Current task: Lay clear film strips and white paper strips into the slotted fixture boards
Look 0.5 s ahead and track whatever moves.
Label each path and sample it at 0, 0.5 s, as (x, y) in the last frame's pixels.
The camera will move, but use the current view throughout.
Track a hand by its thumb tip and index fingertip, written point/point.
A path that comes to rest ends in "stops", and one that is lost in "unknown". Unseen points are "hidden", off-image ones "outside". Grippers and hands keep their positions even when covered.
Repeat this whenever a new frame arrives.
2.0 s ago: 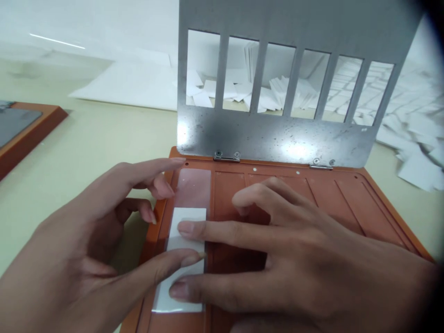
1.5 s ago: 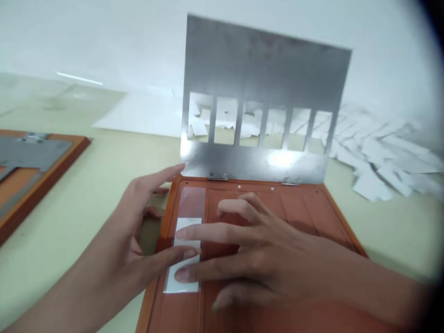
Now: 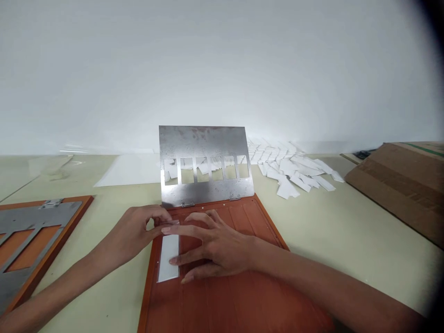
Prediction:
left hand: (168, 224)/(171, 227) (153, 253)/(177, 244)

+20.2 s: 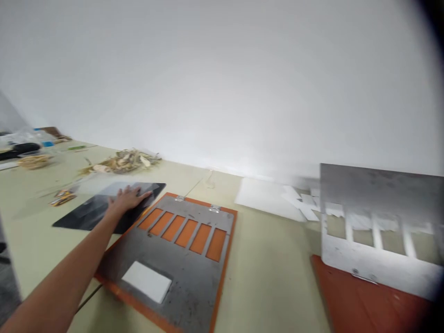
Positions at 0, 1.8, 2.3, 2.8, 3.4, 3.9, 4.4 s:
clear film sheet: hidden (270, 248) (272, 276) stops
left hand: (147, 194)/(141, 187) (248, 255)/(245, 224) (262, 199)/(263, 181) (263, 203)/(264, 192) (264, 203)/(263, 197) (270, 202)/(270, 195) (272, 201)/(268, 197)

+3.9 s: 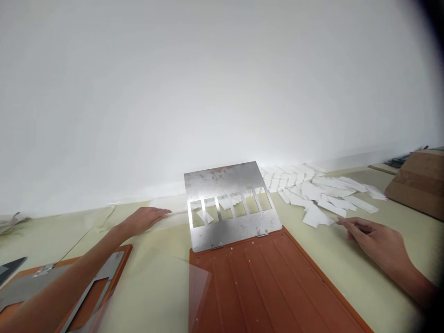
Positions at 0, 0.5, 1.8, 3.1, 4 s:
clear film sheet: (154, 298) (154, 298) (154, 298) outside (207, 310)
clear film sheet: hidden hidden hidden (51, 298) (21, 324)
left hand: (166, 220)/(169, 213) (169, 218)/(168, 215) outside/(135, 302) (21, 284)/(19, 294) unknown
right hand: (342, 222)/(342, 228) (341, 222)/(344, 230) (288, 238)/(284, 245) (178, 302)/(189, 272) (244, 259)/(251, 264)

